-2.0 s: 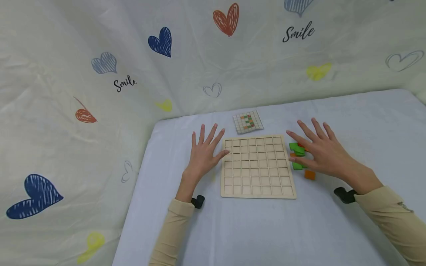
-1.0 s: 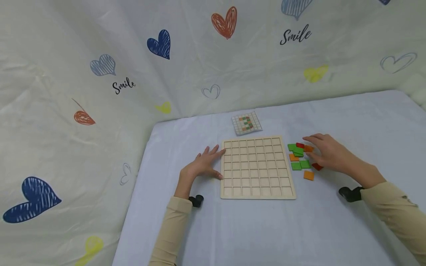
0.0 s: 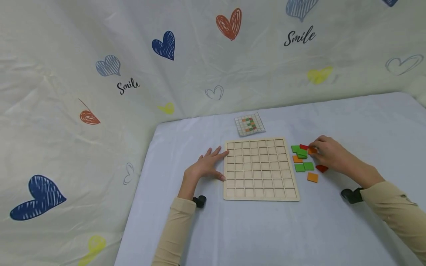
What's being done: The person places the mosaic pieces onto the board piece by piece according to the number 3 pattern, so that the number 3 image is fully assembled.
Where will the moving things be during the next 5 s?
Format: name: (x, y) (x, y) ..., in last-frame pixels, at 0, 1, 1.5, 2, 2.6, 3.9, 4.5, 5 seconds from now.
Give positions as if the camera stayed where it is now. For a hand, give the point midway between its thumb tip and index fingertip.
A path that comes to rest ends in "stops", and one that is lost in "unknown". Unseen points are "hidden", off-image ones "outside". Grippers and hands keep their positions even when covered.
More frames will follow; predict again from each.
orange square tile: (312, 151) (315, 153) (309, 146) (293, 145) (271, 145) (246, 150) stops
right hand: (317, 153) (319, 153) (315, 147) (300, 145) (278, 146) (252, 150) stops

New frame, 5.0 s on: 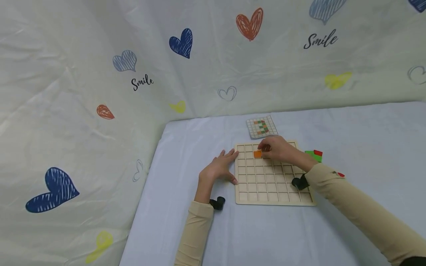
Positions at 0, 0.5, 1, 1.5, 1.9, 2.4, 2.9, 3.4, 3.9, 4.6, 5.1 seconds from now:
green square tile: (316, 158) (316, 158) (316, 158) (316, 157) (316, 156) (316, 155) (316, 155) (311, 151) (300, 150) (287, 150) (278, 151)
right hand: (266, 152) (290, 149) (312, 151) (320, 158) (321, 158) (321, 156) (321, 155) (318, 151) (308, 151) (294, 151) (284, 152)

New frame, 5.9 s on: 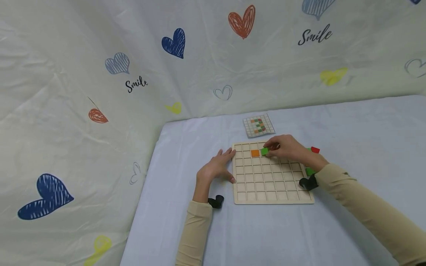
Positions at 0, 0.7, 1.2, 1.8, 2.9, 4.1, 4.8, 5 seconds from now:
red quarter-circle tile: (315, 150) (315, 150) hidden hidden (315, 149) (314, 147) (306, 146) (302, 145)
right hand: (271, 152) (270, 153) (279, 148) (294, 148) (323, 150) (320, 151) (312, 149) (308, 149)

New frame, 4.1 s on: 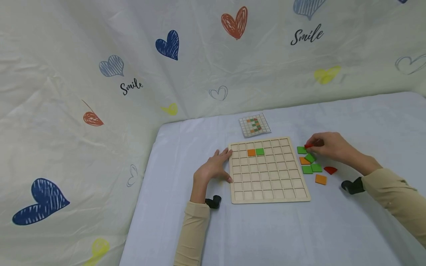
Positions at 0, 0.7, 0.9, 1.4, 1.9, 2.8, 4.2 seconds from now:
red quarter-circle tile: (308, 146) (300, 144) (296, 144) (287, 147) (277, 150) (269, 150) (268, 151)
right hand: (315, 149) (307, 147) (303, 147) (291, 150) (282, 153) (272, 148) (277, 148)

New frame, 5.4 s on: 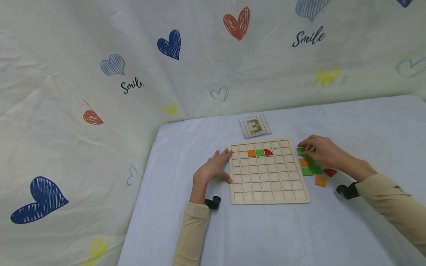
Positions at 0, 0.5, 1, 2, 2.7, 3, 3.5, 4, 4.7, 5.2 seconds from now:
green square tile: (302, 151) (302, 151) (299, 152) (288, 153) (277, 156) (274, 157) (270, 159) stops
right hand: (307, 152) (307, 152) (306, 149) (295, 154) (284, 157) (281, 157) (277, 159) (278, 160) (291, 157) (306, 157)

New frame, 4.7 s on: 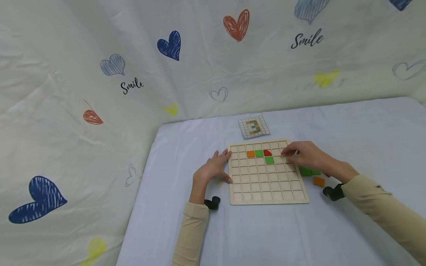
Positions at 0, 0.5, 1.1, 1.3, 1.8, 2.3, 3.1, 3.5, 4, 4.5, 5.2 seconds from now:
orange square tile: (303, 163) (303, 163) (303, 162) (303, 162) (300, 160) (299, 158) (284, 161) (279, 166) (272, 167) stops
right hand: (290, 157) (305, 158) (309, 163) (307, 163) (304, 162) (303, 158) (292, 163) (285, 167) (279, 168) (279, 169) (288, 162)

